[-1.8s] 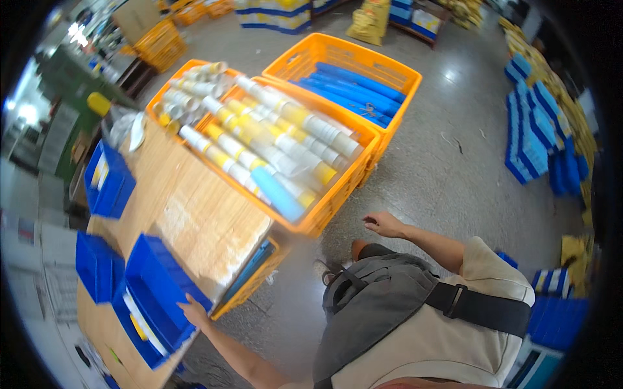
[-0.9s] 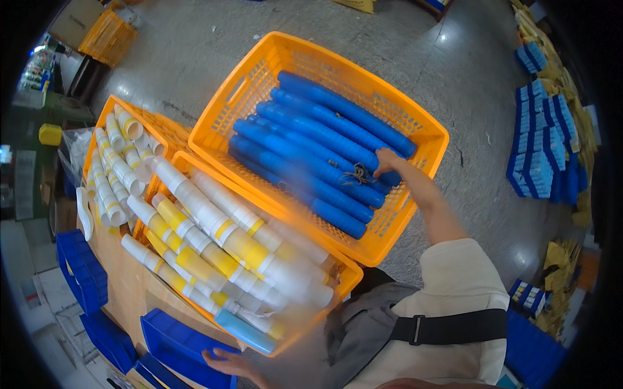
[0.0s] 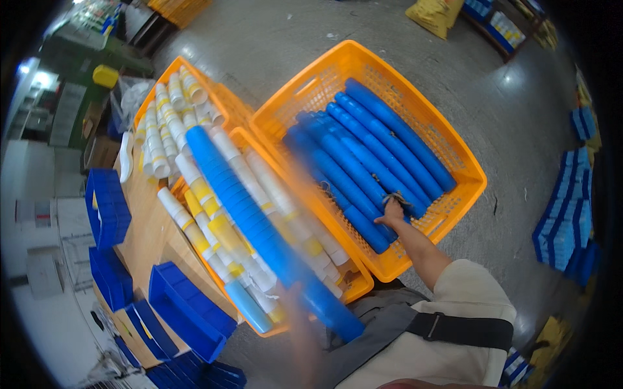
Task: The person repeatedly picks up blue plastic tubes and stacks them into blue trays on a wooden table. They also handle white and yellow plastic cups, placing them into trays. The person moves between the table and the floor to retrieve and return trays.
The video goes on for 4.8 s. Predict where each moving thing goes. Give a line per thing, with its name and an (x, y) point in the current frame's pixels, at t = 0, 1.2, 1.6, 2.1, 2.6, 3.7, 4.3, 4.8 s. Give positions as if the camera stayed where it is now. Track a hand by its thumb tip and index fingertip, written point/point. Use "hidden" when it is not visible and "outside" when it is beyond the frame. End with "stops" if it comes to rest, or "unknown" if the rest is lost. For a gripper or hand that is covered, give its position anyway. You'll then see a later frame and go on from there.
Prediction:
long stack of blue cups: (263, 233) (224, 363) (189, 367) (180, 372) (184, 365) (178, 365) (173, 368) (180, 367)
long stack of blue cups: (346, 167) (235, 356) (202, 281) (183, 281) stops
left hand: (298, 275)/(289, 263) (245, 372)/(231, 362) (198, 376)/(196, 361) (160, 376)/(165, 365) (149, 334)/(160, 333) (156, 333)/(166, 333) stops
right hand: (376, 219)/(392, 195) outside/(267, 373) (219, 318)/(207, 292) (134, 315)/(138, 309) (149, 310)/(161, 308) (158, 312)/(168, 314) (162, 308)/(171, 308) (165, 311)/(164, 320)

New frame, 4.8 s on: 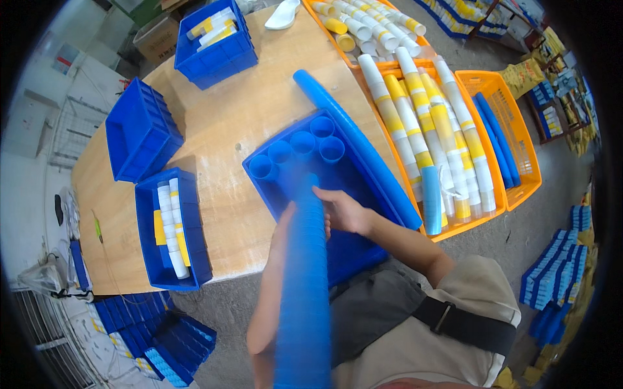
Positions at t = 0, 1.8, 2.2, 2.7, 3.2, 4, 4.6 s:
long stack of blue cups: (304, 287) (321, 325) (355, 324) (341, 333) (333, 338) (339, 328) (333, 335)
left hand: (291, 198)/(319, 206) (299, 261)/(322, 255) (332, 268)/(353, 261) (316, 286)/(338, 280) (310, 300)/(335, 295) (318, 298)/(341, 295) (312, 314)/(334, 308)
right hand: (322, 170)/(295, 191) (311, 213)/(299, 228) (356, 197)/(335, 211) (326, 243)/(315, 256) (327, 246)/(317, 260) (336, 250)/(322, 263) (329, 253)/(317, 254)

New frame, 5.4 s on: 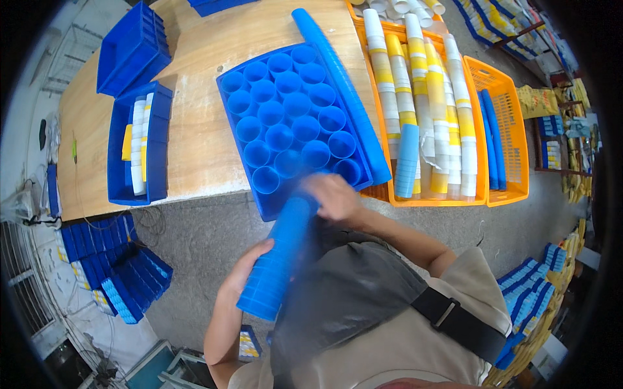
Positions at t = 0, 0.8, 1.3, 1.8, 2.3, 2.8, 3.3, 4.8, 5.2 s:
blue plastic tray: (294, 128) (294, 128) (294, 128) (290, 155) (260, 295) (355, 383) (394, 382) hidden hidden
long stack of blue cups: (277, 258) (262, 273) (291, 229) (363, 84) hidden hidden hidden (371, 116) (371, 116)
left hand: (272, 238)/(290, 240) (250, 268)/(253, 250) (254, 245)/(262, 220) (303, 188)/(304, 188) (292, 316)/(296, 311) (376, 354)/(375, 349) (404, 362)/(402, 358) (360, 358)/(357, 356) (333, 351)/(330, 350)
right hand: (309, 215)/(293, 191) (273, 227)/(254, 214) (282, 235)/(273, 185) (366, 86)/(365, 65) (241, 236)/(229, 212) (308, 370)/(296, 370) (328, 370)/(322, 367) (394, 316)/(391, 306) (359, 312)/(355, 304)

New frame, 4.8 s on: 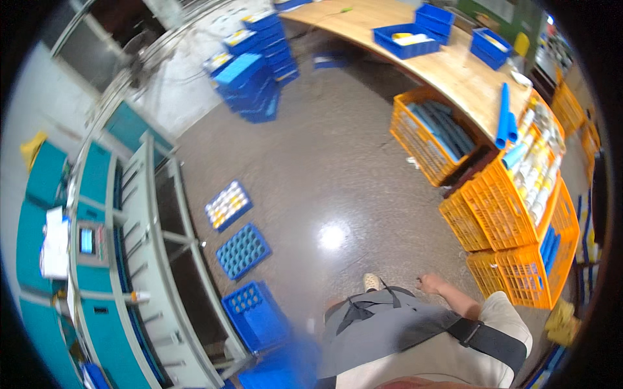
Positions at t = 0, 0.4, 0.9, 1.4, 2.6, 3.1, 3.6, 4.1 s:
empty blue tray: (434, 19) (434, 19) (434, 19) (434, 19) (465, 32) (468, 72) (452, 97) (453, 97)
empty blue tray: hidden hidden (433, 29) (433, 29) (441, 52) (430, 55) hidden hidden
blue tray with long cup stacks: (407, 41) (407, 41) (407, 41) (407, 46) (375, 27) stops
left hand: (325, 305)/(318, 305) (318, 267)/(311, 268) (346, 121)/(342, 119) (405, 57)/(400, 53) (433, 62)/(433, 61) (410, 64)/(409, 63) (444, 72)/(439, 69) (438, 73)/(430, 70)
right hand: (415, 288)/(419, 280) (404, 243)/(404, 238) (426, 158)/(430, 159) (443, 67)/(444, 68) (465, 51)/(472, 54) (456, 94)/(461, 90) (498, 131)/(504, 134) (494, 129)/(505, 132)

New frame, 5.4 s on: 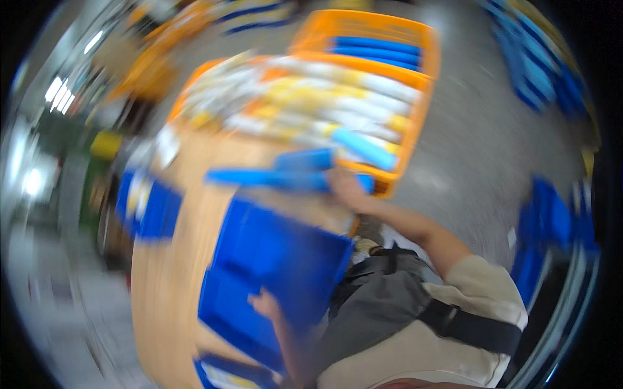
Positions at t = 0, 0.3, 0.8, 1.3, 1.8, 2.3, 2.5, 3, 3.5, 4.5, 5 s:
long stack of blue cups: (290, 180) (273, 191) (250, 195) (263, 190) (275, 186) stops
empty blue tray: (282, 261) (285, 246) (264, 272) (250, 280) (255, 294) (267, 313) (271, 309) (256, 323) stops
blue tray for short cup stacks: (146, 202) (146, 202) (146, 202) (144, 198) (167, 216) (285, 259) (291, 256) stops
short stack of white and yellow cups: hidden hidden hidden (125, 207) (134, 229) (247, 243) (247, 243) (243, 251) (252, 338) (231, 354) (236, 344)
short stack of white and yellow cups: hidden hidden hidden hidden (161, 198) (281, 228) stops
short white cup stack with yellow rim: hidden hidden hidden hidden (168, 196) (301, 236) stops
short stack of clear and yellow cups: hidden hidden hidden hidden (174, 200) (321, 247) stops
left hand: (262, 287)/(252, 291) (265, 282)/(257, 289) (252, 303)/(249, 310) (248, 314)/(244, 320) (246, 327)/(242, 332) (249, 342)/(244, 346) (252, 338)/(243, 342) (260, 287)/(250, 287) (240, 343)/(250, 328) (229, 360)/(239, 347) (233, 343)/(242, 331)
right hand: (331, 187)/(328, 178) (321, 167)/(334, 130) (247, 224)/(235, 213) (160, 212)/(147, 208) (192, 219)/(180, 214) (344, 286)/(339, 284) (341, 285)/(332, 276) (254, 241)/(235, 239) (231, 305)/(240, 312) (221, 334)/(233, 341) (245, 294)/(251, 303)

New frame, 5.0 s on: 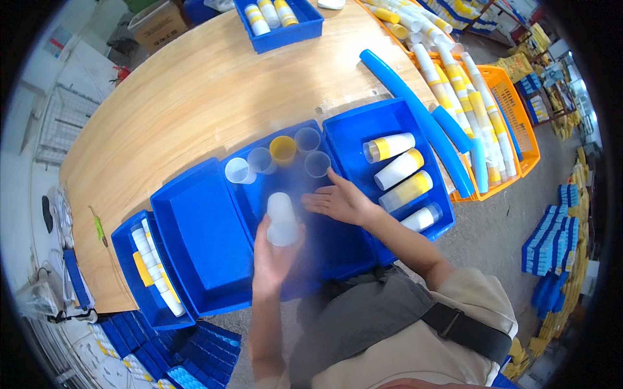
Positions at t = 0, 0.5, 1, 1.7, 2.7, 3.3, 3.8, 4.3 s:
short stack of white and yellow cups: (281, 220) (292, 171) stops
short stack of white and yellow cups: (389, 147) (382, 143) (245, 238) (289, 228) hidden hidden hidden hidden
short white cup stack with yellow rim: (399, 169) (399, 169) (399, 169) (399, 169) (286, 269) (285, 256) (313, 222) (313, 222)
short stack of clear and yellow cups: (405, 192) (405, 192) (405, 192) (405, 192) (405, 192) (406, 193) (338, 231) (258, 298)
white plastic cup: hidden hidden (326, 180) (270, 186) stops
left hand: (264, 216)/(288, 208) (299, 197)/(306, 194) (235, 245)/(227, 241) (274, 226)/(275, 218) (278, 288)/(273, 279) (271, 252)/(273, 239) (341, 275)/(321, 245) (252, 316)/(240, 307)
right hand: (327, 171)/(310, 184) (379, 162)/(371, 134) (320, 205)/(310, 169) (328, 200)/(321, 177) (293, 228)/(280, 238) (396, 206)/(385, 187) (335, 219)/(326, 209) (273, 231)/(270, 233)

